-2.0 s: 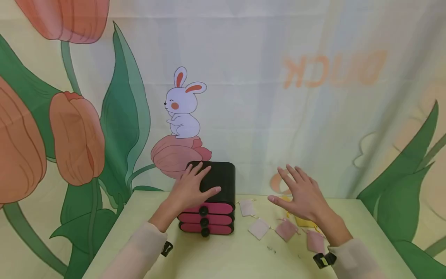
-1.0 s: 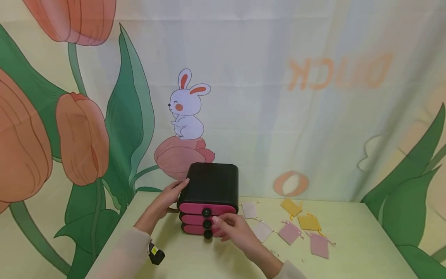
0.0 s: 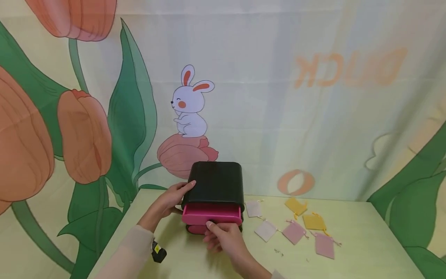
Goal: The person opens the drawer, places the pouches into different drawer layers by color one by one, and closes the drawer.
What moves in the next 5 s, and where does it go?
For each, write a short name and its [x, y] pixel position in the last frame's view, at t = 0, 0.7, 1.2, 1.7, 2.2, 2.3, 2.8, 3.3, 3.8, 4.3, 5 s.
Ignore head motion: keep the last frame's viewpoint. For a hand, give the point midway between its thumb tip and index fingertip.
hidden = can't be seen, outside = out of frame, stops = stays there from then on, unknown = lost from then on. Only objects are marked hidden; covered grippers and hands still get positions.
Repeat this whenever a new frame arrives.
pink drawer with black knob: [212, 216] [214, 225] stops
white drawstring pouch: [266, 230] [266, 230] [266, 230] [266, 230] [265, 231] [264, 231] [264, 231] [264, 233] [261, 209] [217, 211] [203, 222]
right hand: [208, 220] [207, 238] [210, 247] [261, 222] [270, 221] [269, 222] [269, 222] [269, 221] [267, 198] [227, 197] [210, 207]

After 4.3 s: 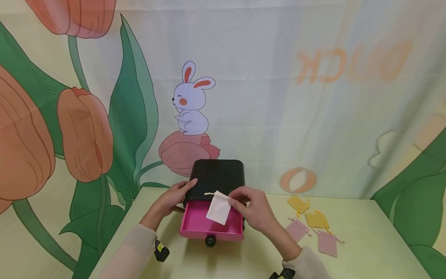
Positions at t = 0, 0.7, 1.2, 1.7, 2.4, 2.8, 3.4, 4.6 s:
white drawstring pouch: [219, 209] [205, 220] stops
white drawstring pouch: [256, 207] [256, 207] [256, 207] [256, 207] [253, 215] [256, 223] [259, 210] [224, 220]
right hand: [229, 195] [212, 205] [254, 189] [257, 198] [256, 211] [258, 209] [266, 199] [232, 205]

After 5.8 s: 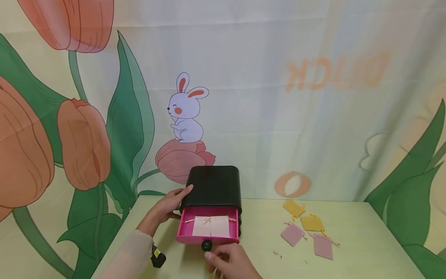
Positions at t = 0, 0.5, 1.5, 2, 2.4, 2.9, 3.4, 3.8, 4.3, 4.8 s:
pink drawer with black knob: [208, 239] [210, 237] [211, 212] stops
pink drawer with black knob: hidden hidden [204, 225] [204, 225] [209, 225] [207, 225] [213, 230] [214, 236] [212, 238] [212, 239]
right hand: [209, 248] [207, 240] [209, 215] [215, 224] [213, 220] [210, 222] [211, 231] [210, 243] [209, 253] [211, 254]

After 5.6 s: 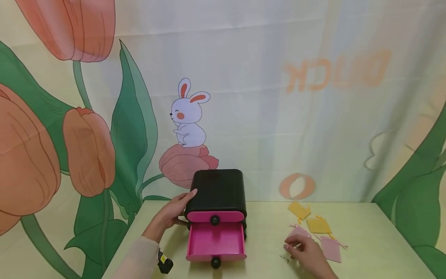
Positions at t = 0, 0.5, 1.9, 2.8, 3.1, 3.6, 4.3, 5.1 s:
pink drawstring pouch: [299, 234] [298, 237] [273, 226] [214, 242] stops
pink drawstring pouch: [331, 250] [331, 250] [331, 250] [331, 250] [331, 250] [331, 250] [327, 249] [302, 234]
right hand: [279, 236] [299, 224] [277, 213] [220, 225] [216, 227] [241, 220] [318, 228] [298, 217]

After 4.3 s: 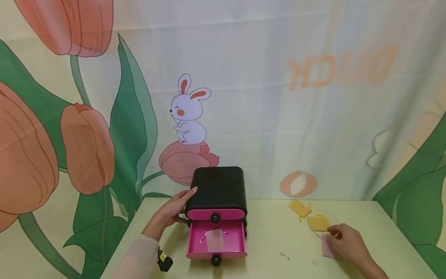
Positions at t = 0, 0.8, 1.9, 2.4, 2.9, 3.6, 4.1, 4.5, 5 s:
pink drawer with black knob: [217, 252] [217, 252] [217, 252] [217, 252] [217, 252] [218, 241] [215, 226] stops
pink drawstring pouch: [328, 247] [303, 232] [231, 239] [227, 243] [231, 236] [231, 236] hidden hidden hidden
right hand: [318, 226] [299, 215] [231, 222] [226, 229] [217, 264] [213, 245] [213, 226] [219, 238] [217, 236]

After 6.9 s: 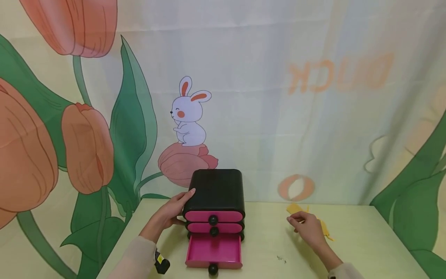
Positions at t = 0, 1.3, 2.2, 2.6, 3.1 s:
yellow drawstring pouch: [295, 209] [289, 220] [262, 237] [235, 242] [215, 249]
right hand: [283, 212] [295, 214] [264, 221] [240, 227] [222, 233]

